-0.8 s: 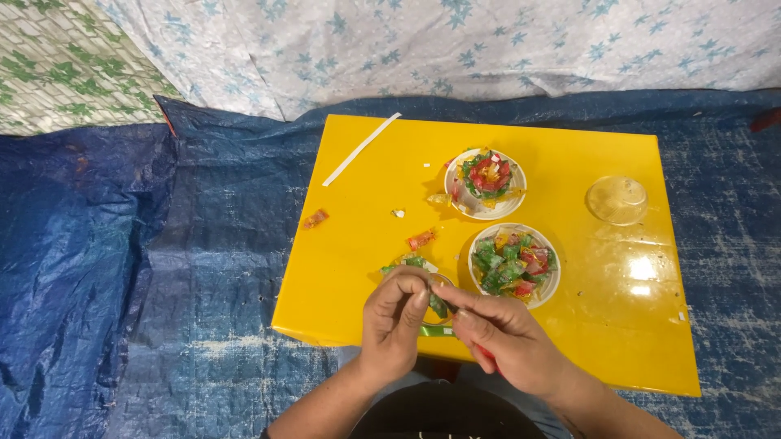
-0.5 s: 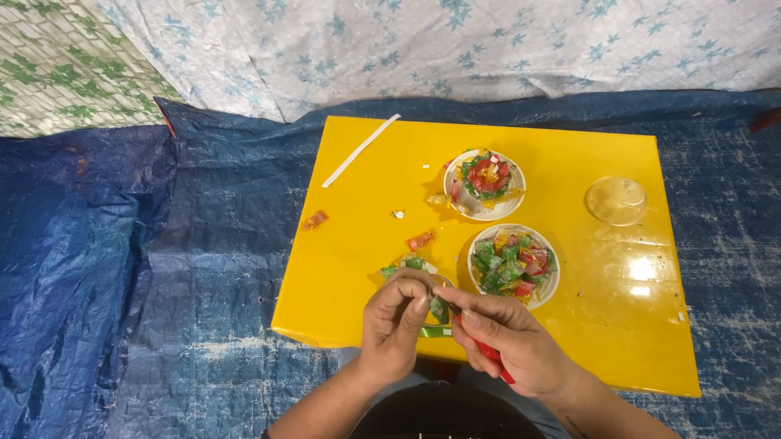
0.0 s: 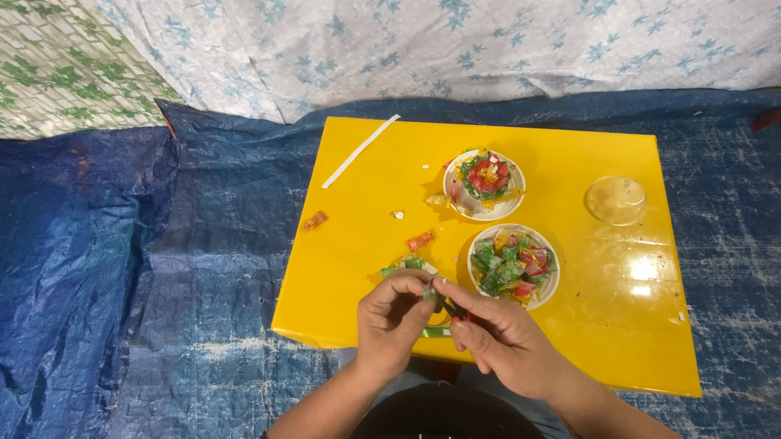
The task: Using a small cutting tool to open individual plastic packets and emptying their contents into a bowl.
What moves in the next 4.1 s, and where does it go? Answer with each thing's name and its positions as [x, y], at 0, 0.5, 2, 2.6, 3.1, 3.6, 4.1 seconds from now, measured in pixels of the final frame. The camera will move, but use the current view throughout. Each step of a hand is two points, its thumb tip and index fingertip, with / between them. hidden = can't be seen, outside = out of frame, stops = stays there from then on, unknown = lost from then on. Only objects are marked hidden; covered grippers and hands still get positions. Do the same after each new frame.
red-handled snips: [464, 320] [470, 323] [566, 320] [575, 317] [580, 333] [422, 291] [426, 306]
round metal ring: hidden hidden [434, 294] [434, 294] [434, 294] [416, 262] [430, 274]
bunch of green plastic packets: [395, 268] [395, 268] [395, 268] [395, 268] [393, 266] [377, 263] [364, 260]
left hand: [431, 300]/[427, 298] [431, 301]/[429, 297] [440, 266]/[449, 263] [464, 239]/[467, 223] [400, 270]/[400, 259] [373, 257]/[375, 252] [351, 247]/[361, 244]
right hand: [459, 326]/[438, 282] [451, 323]/[437, 285] [565, 313]/[564, 284] [568, 315]/[572, 291] [559, 316]/[575, 294] [407, 292]/[411, 264] [429, 309]/[415, 294]

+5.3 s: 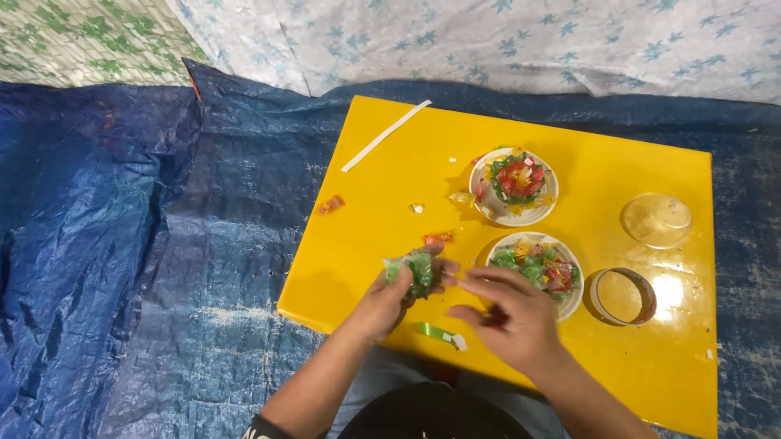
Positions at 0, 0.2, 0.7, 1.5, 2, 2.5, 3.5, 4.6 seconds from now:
red-handled snips: [494, 317] [462, 307] [498, 298] [523, 300] [596, 288] [593, 303] [501, 303] [503, 306]
bunch of green plastic packets: [412, 273] [413, 286] [431, 306] [442, 305] [415, 299] [407, 256] [432, 265] [432, 265]
small green plastic packet: hidden hidden [458, 288] [479, 282] [564, 257] [526, 263] [466, 273] [458, 278]
left hand: [404, 264]/[442, 249] [425, 283]/[442, 305] [445, 311]/[456, 325] [448, 310]/[459, 327] [418, 305]/[434, 311] [414, 273]/[419, 270] [458, 276]/[453, 269] [452, 294]/[447, 276]
right hand: [451, 310]/[462, 282] [426, 300]/[426, 272] [460, 293]/[456, 283] [493, 278]/[489, 270] [579, 257]/[577, 269] [575, 273]/[578, 264] [474, 282]/[476, 284] [479, 286]/[481, 280]

